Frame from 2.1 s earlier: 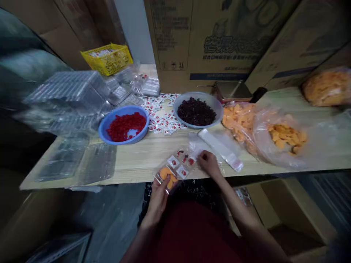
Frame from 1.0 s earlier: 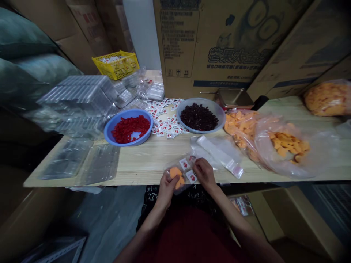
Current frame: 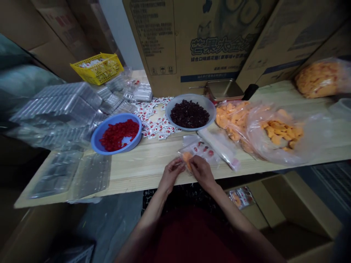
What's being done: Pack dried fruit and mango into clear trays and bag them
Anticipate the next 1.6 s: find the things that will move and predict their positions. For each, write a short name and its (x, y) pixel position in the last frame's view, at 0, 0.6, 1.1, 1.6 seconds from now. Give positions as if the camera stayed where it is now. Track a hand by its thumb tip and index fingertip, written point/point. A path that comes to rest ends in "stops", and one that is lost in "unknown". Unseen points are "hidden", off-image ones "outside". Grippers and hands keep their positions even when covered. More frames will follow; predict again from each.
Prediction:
filled clear snack tray: (196, 156) (197, 161) (305, 195) (264, 197)
clear packaging bag: (199, 155) (199, 160) (301, 194) (262, 197)
left hand: (185, 165)/(185, 161) (186, 176)/(189, 172) (183, 172)/(180, 162) (215, 181)/(212, 178)
right hand: (191, 164)/(188, 167) (195, 178)/(184, 164) outside (288, 207)/(283, 201)

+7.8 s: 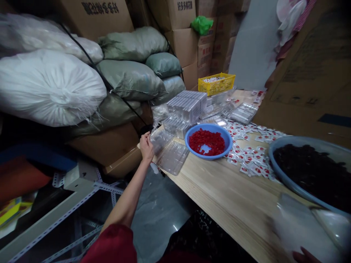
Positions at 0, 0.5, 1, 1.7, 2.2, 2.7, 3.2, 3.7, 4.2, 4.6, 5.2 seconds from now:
clear compartment tray: (160, 140) (226, 220) (238, 198) (245, 196) stops
red dried fruit piece: hidden hidden hidden (214, 144) (259, 197) (261, 199) stops
dark dried fruit piece: hidden hidden hidden hidden (321, 191) (265, 203) stops
red dried fruit piece: hidden hidden hidden hidden hidden hidden hidden (249, 196) (251, 205) stops
dark dried fruit piece: hidden hidden hidden hidden hidden hidden hidden (299, 187) (253, 207) (255, 211) (255, 211)
left hand: (150, 138)/(152, 136) (221, 192)/(216, 194) (222, 155)/(222, 155) (216, 143)/(214, 144) (258, 194)/(261, 194) (222, 147)/(222, 145) (211, 149)/(210, 149) (251, 193)/(253, 194) (236, 166)/(237, 165) (215, 152)/(215, 151) (246, 180)/(243, 177)

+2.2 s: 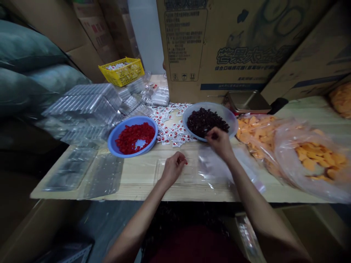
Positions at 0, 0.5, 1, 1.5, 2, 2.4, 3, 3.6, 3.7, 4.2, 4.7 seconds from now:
dark dried fruit piece: (207, 137) (189, 163) stops
dark dried fruit piece: hidden hidden hidden (202, 139) (187, 169) stops
red dried fruit piece: hidden hidden hidden hidden hidden hidden (169, 160) (183, 175) (179, 173) (185, 176) (191, 179)
left hand: (184, 160)/(185, 159) (147, 138)/(147, 136) (143, 144)/(143, 144) (178, 164)/(180, 163) (160, 150)/(162, 148) (148, 145)/(147, 143) (168, 158)/(168, 156) (180, 176)/(183, 174) (178, 175)/(180, 173) (185, 179)/(187, 179) (184, 174)/(187, 172)
right hand: (205, 138)/(204, 137) (191, 162)/(189, 163) (213, 133)/(211, 131) (204, 138)/(203, 139) (189, 167)/(188, 169) (215, 141)/(213, 142) (196, 174)/(194, 173) (188, 182)/(185, 180) (185, 183)/(183, 178) (186, 184)/(185, 181) (193, 186)/(193, 186)

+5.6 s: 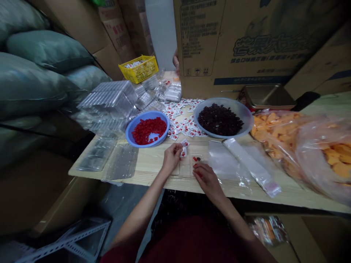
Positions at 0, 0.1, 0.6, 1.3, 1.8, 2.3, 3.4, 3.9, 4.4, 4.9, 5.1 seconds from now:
small white and red sachet: (184, 150) (186, 156) stops
dried mango slice: hidden hidden hidden hidden hidden hidden hidden hidden outside (208, 163) (179, 165)
left hand: (181, 148)/(183, 147) (184, 155)/(187, 155) (187, 142)/(186, 140) (188, 170)/(189, 166) (187, 168)/(182, 160) (191, 167)/(186, 161) (196, 168)/(193, 164) unknown
right hand: (196, 172)/(194, 174) (193, 172)/(189, 171) (190, 174)/(187, 165) (210, 178)/(204, 172) outside (312, 142)/(317, 140) (314, 158)/(308, 154) (316, 165)/(321, 162) outside (217, 168)/(222, 165) (181, 167)/(183, 164)

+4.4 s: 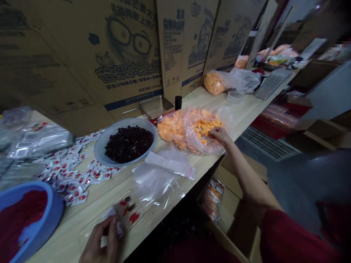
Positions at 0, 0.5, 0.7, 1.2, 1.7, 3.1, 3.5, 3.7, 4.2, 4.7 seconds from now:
dried mango slice: (210, 134) (123, 214) (86, 254) outside outside stops
dried mango slice: hidden hidden hidden hidden hidden hidden hidden (217, 132) (87, 237) (61, 259)
right hand: (207, 131)/(213, 132) (130, 214)/(137, 204) (91, 252)/(92, 246) (90, 259)/outside (164, 179)/(160, 178) (203, 138)/(203, 136) (204, 133)/(206, 134) (215, 133)/(217, 134) (93, 238)/(101, 230) (81, 246)/(84, 241)

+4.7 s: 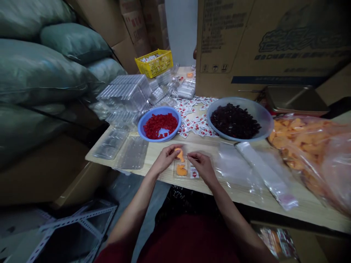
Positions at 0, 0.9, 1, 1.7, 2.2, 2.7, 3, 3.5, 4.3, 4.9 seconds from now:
dried mango slice: (180, 154) (179, 156) (178, 158) (182, 163) (180, 158) (182, 163) (183, 162) (182, 158) (182, 160) (181, 161)
left hand: (181, 152)/(183, 147) (180, 159)/(176, 157) (180, 161)/(177, 156) (181, 167)/(181, 161) (177, 159)/(178, 157) (183, 164)/(182, 165) (183, 165)/(184, 163) (184, 163)/(181, 160) (179, 158)/(180, 158) (204, 174)/(205, 157)
right hand: (189, 158)/(187, 156) (182, 156)/(179, 150) (183, 156)/(179, 152) (189, 159)/(185, 160) (190, 159)/(187, 158) (187, 164)/(182, 164) (188, 164)/(184, 164) (187, 159)/(185, 161) (187, 161)/(185, 164) (213, 154)/(201, 151)

